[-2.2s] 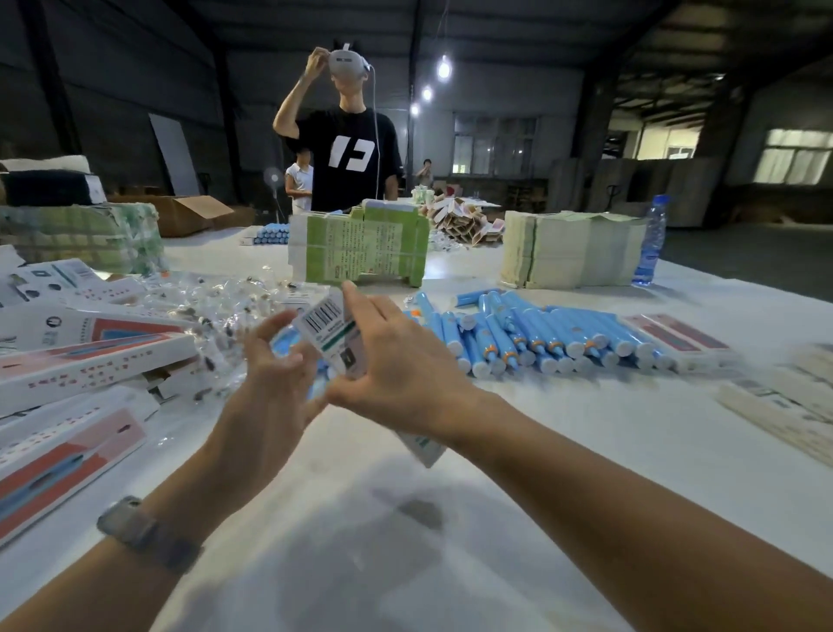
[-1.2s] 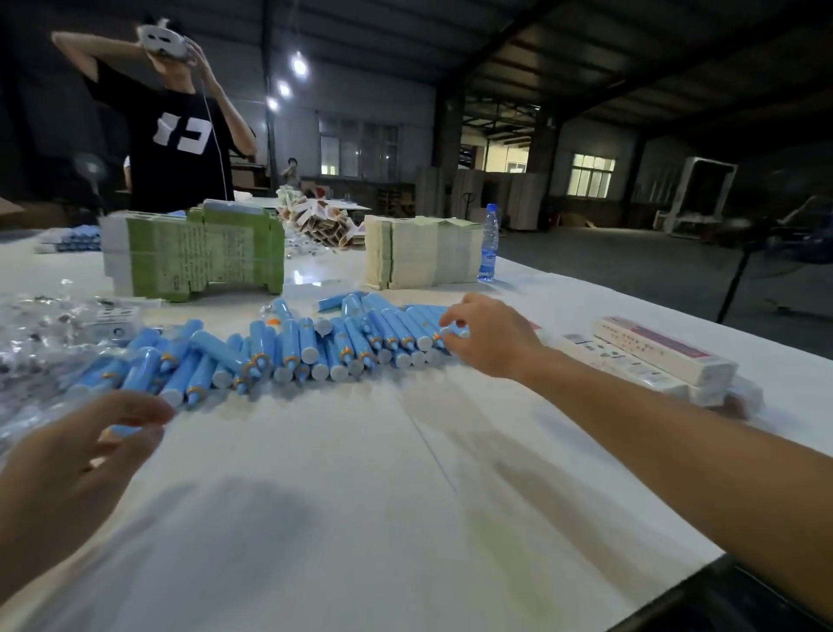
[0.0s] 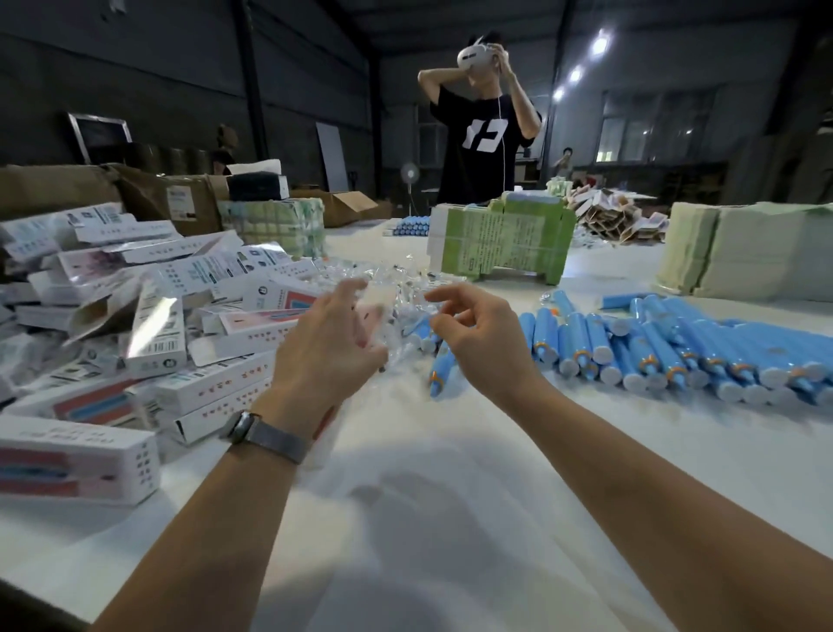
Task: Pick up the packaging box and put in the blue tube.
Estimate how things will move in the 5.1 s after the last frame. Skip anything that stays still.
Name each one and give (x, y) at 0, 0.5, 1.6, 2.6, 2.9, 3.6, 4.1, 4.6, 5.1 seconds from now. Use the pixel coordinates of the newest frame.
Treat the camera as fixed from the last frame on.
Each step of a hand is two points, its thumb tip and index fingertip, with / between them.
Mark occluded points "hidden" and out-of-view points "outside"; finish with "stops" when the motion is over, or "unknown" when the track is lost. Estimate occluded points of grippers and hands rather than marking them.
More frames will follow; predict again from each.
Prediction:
white and pink toothbrush box: (341, 371) (443, 350) (449, 350) (350, 329) (344, 307) (430, 343) (459, 340) (435, 354) (444, 357)
brush head in clear wrapper: hidden hidden hidden hidden hidden (514, 207) (489, 206) (444, 306) hidden
left hand: (379, 347)/(365, 281) (480, 346)/(417, 267) (480, 352)/(422, 278) (374, 295)/(328, 266) (376, 295)/(326, 263) (456, 327)/(411, 284) (485, 331)/(437, 284) (469, 336)/(419, 275) (452, 320)/(427, 274)
right hand: (432, 316)/(421, 298) (437, 302)/(420, 270) (587, 221)/(586, 255) (449, 285)/(438, 278) (403, 357)/(402, 356) (499, 217)/(548, 146) (469, 233)/(511, 160) (447, 288)/(451, 303) (456, 302)/(461, 262)

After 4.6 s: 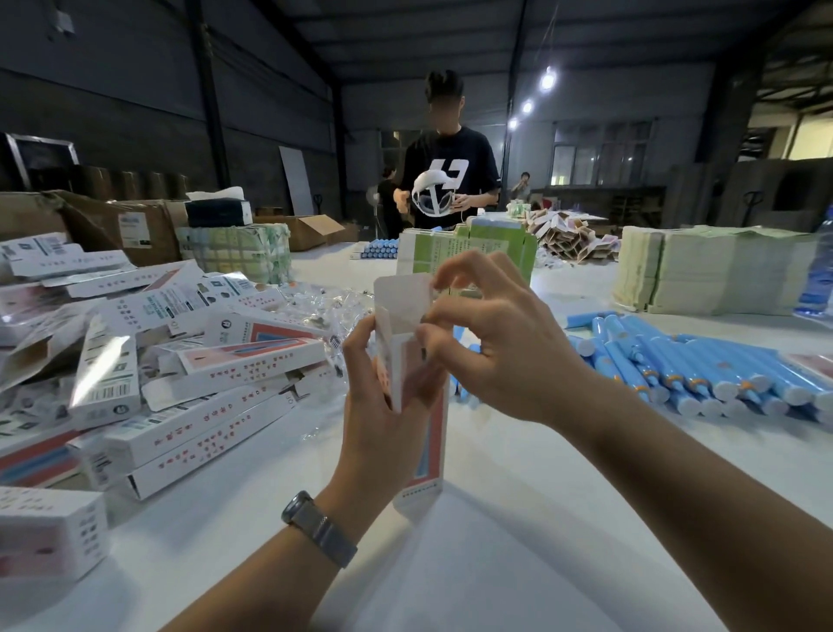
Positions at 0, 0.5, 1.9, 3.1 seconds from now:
white and pink toothbrush box: (416, 407) (427, 411) (448, 418) (441, 426)
left hand: (445, 370)/(392, 310) (428, 356)/(401, 311) (441, 363)/(417, 308) (453, 367)/(432, 320)
right hand: (422, 324)/(426, 338) (430, 337)/(434, 296) (428, 339)/(420, 328) (433, 339)/(432, 335)

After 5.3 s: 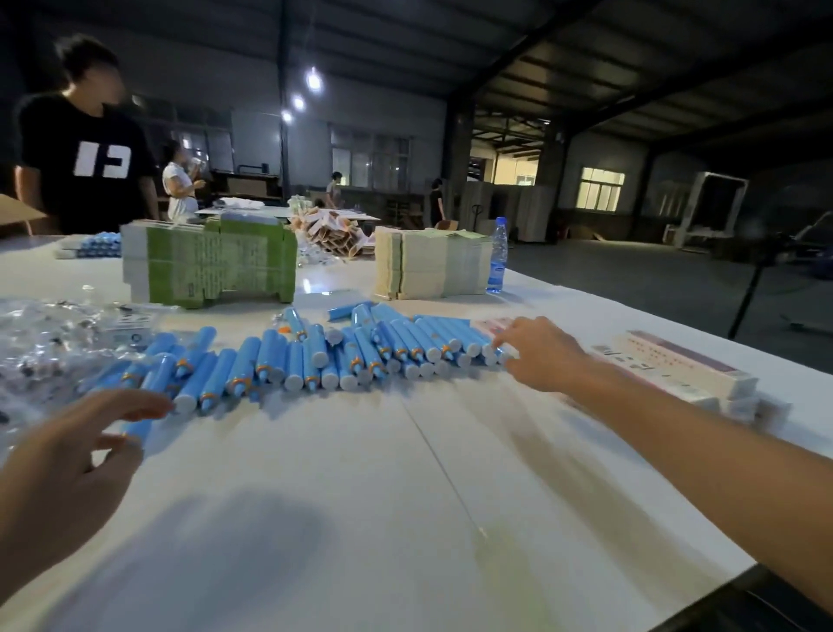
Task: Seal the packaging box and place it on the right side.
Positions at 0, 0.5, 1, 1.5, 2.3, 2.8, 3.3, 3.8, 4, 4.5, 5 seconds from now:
white and pink toothbrush box: outside outside outside outside (49, 398) (28, 382) (18, 390) outside outside outside outside
blue tube: hidden hidden hidden hidden (265, 359) (225, 286) (202, 241) (165, 250) (143, 254) (99, 321) hidden
left hand: (126, 448)/(167, 405) (26, 478)/(59, 424) outside (6, 326)/outside (99, 382)/(116, 366) (102, 387)/(87, 375) (98, 400)/(67, 384) (95, 398)/(73, 389) (79, 388)/(73, 372) (68, 389)/(58, 383) outside
right hand: (509, 356)/(490, 344) (49, 354)/(25, 342) (69, 372)/(37, 361) (101, 392)/(36, 298) (254, 387)/(232, 354) (257, 236)/(265, 234) (248, 175)/(277, 172) (192, 178)/(232, 169) (170, 189)/(212, 180) (84, 299)/(113, 286) (90, 371)/(52, 364)

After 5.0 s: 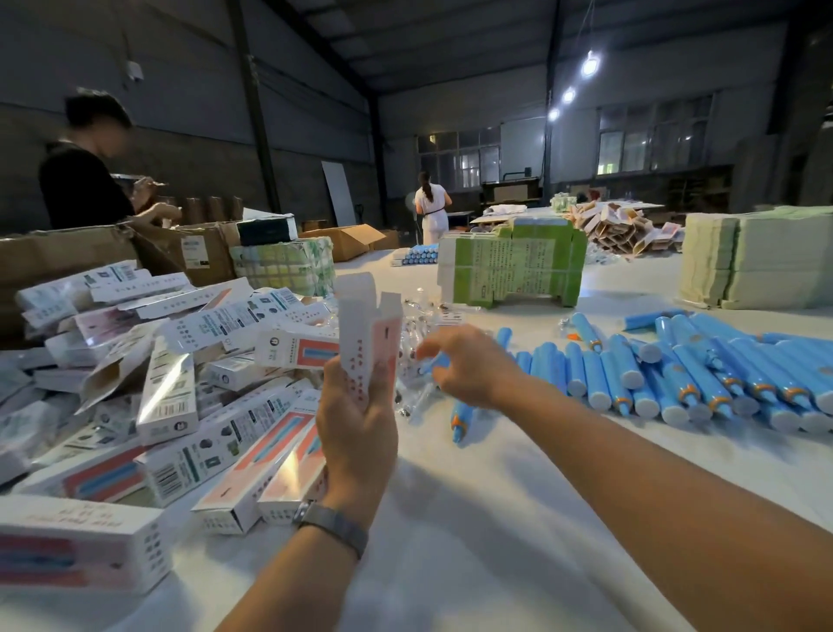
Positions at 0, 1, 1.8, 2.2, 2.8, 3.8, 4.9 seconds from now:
white and pink toothbrush box: (370, 365) (461, 396) (463, 421) (467, 426) (470, 436) (479, 439) (484, 435)
left hand: (379, 359)/(365, 362) (487, 411)/(454, 350) (467, 394)/(433, 358) (451, 378)/(431, 320) (452, 384)/(449, 340) (456, 378)/(463, 339) (462, 382)/(454, 313)
right hand: (438, 362)/(415, 352) (482, 286)/(494, 251) (474, 344)/(463, 302) (473, 360)/(475, 301) (473, 366)/(467, 335) (473, 334)/(481, 341) (473, 331)/(481, 337)

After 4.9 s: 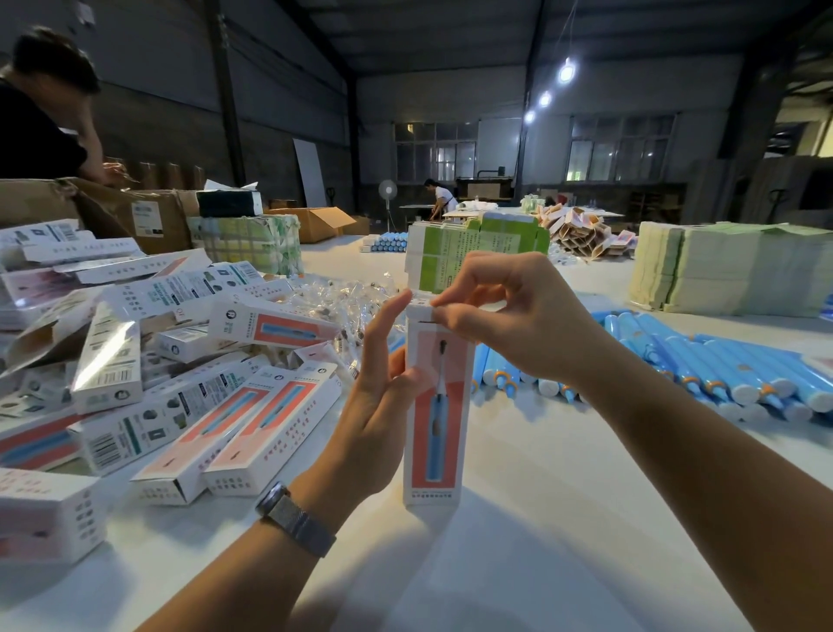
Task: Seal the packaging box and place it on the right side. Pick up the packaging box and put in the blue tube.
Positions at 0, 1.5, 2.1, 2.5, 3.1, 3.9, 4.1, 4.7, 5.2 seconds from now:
white and pink toothbrush box: (436, 407) hidden hidden outside hidden hidden hidden hidden hidden
white and pink toothbrush box: (275, 426) (275, 426) (275, 426) (275, 426) (284, 422) (414, 408) (413, 403) (410, 384) (335, 334)
blue tube: hidden hidden hidden hidden hidden (516, 359) (513, 357) (495, 247) hidden

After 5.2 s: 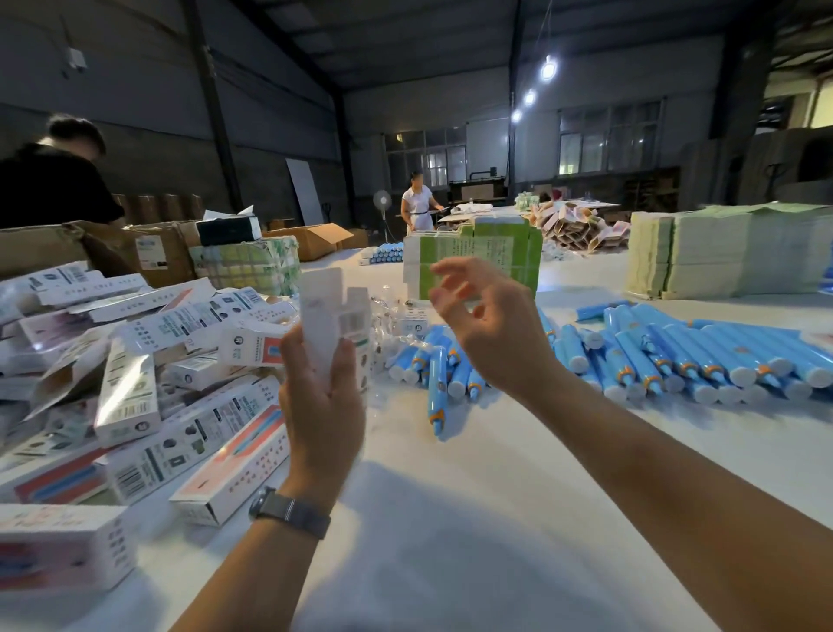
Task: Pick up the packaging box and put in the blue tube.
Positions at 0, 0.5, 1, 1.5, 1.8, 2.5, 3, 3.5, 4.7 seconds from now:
white and pink toothbrush box: (338, 352) (312, 354) (351, 359) (399, 370) (426, 374) (433, 414) (433, 426) (430, 429) (445, 425)
brush head in clear wrapper: hidden (362, 382) (389, 316) (457, 302) (454, 302) hidden hidden hidden hidden
left hand: (346, 339)/(326, 329) (321, 336)/(291, 324) (356, 342)/(331, 330) (421, 371)/(393, 353) (448, 385)/(422, 356) (420, 363)/(403, 319) (413, 372)/(418, 339) (418, 375)/(417, 340) (430, 367)/(424, 326)
right hand: (431, 290)/(427, 275) (361, 382)/(362, 382) (380, 325)/(375, 300) (481, 293)/(453, 277) (454, 311)/(452, 276) (441, 339)/(438, 297) (437, 348)/(437, 308) (435, 346)/(451, 308) (431, 339)/(439, 306)

